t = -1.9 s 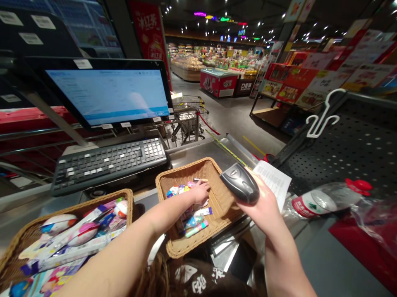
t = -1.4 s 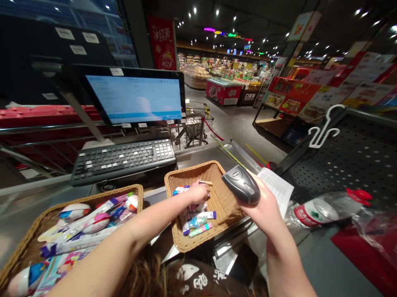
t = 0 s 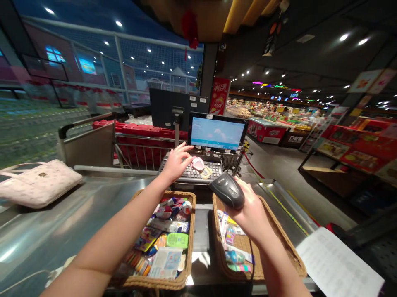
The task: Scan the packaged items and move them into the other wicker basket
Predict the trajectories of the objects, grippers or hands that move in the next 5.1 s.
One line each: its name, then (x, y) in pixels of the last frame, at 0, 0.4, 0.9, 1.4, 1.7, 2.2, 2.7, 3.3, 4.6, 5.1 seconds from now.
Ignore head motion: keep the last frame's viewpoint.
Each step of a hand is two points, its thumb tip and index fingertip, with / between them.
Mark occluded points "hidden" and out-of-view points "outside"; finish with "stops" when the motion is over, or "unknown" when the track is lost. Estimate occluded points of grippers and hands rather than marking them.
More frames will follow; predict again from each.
black handheld barcode scanner: (228, 191) (218, 194) (213, 198) (205, 204) (201, 211) (198, 221) (241, 225) (292, 228) (283, 220) (260, 214)
round pale pink packet with yellow label: (200, 166) (192, 164) (187, 166) (179, 179) (173, 194) (162, 234) stops
bright pink candy box: hidden hidden hidden hidden hidden hidden hidden hidden (254, 214) (235, 192)
left hand: (193, 158)/(192, 164) (186, 156)/(183, 164) (180, 158)/(179, 164) (173, 170)/(171, 177) (170, 185)/(166, 191) (164, 219)/(162, 219) (206, 205)/(208, 199) (241, 217)/(244, 221) (250, 214)/(250, 214) (227, 192)/(225, 191)
right hand: (228, 203)/(224, 186) (220, 207)/(214, 192) (215, 212)/(209, 198) (208, 219)/(201, 204) (203, 226)/(196, 210) (200, 234)/(195, 218) (238, 236)/(239, 213) (287, 237)/(286, 222) (281, 230)/(281, 211) (260, 223)/(261, 204)

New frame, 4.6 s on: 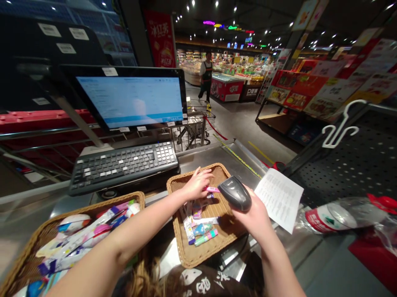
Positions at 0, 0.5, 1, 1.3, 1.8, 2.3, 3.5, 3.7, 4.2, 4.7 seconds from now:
black handheld barcode scanner: (235, 193) (209, 202) (154, 219) (129, 235) (98, 253) (96, 255) (160, 224) (194, 211) (238, 201) (248, 191)
bright pink candy box: (212, 190) (184, 180) (144, 179) (123, 178) (106, 180) (100, 187) (130, 233) (129, 233) (127, 233) (125, 232)
left hand: (208, 191)/(209, 191) (167, 188)/(167, 187) (111, 194)/(112, 194) (79, 198)/(81, 196) (50, 204)/(56, 201) (43, 213)/(48, 209) (108, 244)/(115, 239) (133, 221)/(137, 207) (197, 193)/(200, 191) (212, 192)/(214, 193)
right hand: (233, 205)/(233, 184) (208, 214)/(208, 190) (160, 234)/(149, 213) (135, 251)/(120, 230) (110, 271)/(84, 251) (106, 276)/(83, 258) (160, 242)/(158, 215) (189, 228)/(191, 208) (233, 214)/(234, 197) (244, 203)/(243, 189)

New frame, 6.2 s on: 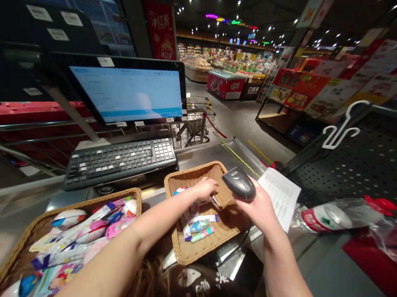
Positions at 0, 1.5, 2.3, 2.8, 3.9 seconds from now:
black handheld barcode scanner: (239, 184) (66, 221) (66, 246) (87, 244) (215, 212)
thin orange candy stick: (215, 200) (63, 180) (57, 197) (70, 220) hidden
left hand: (211, 201)/(213, 197) (32, 192)/(44, 183) (25, 208)/(35, 198) (55, 225)/(60, 219) (164, 218)/(170, 205)
right hand: (235, 195)/(236, 178) (75, 241)/(60, 212) (77, 266)/(54, 246) (88, 264)/(82, 239) (203, 228)/(213, 207)

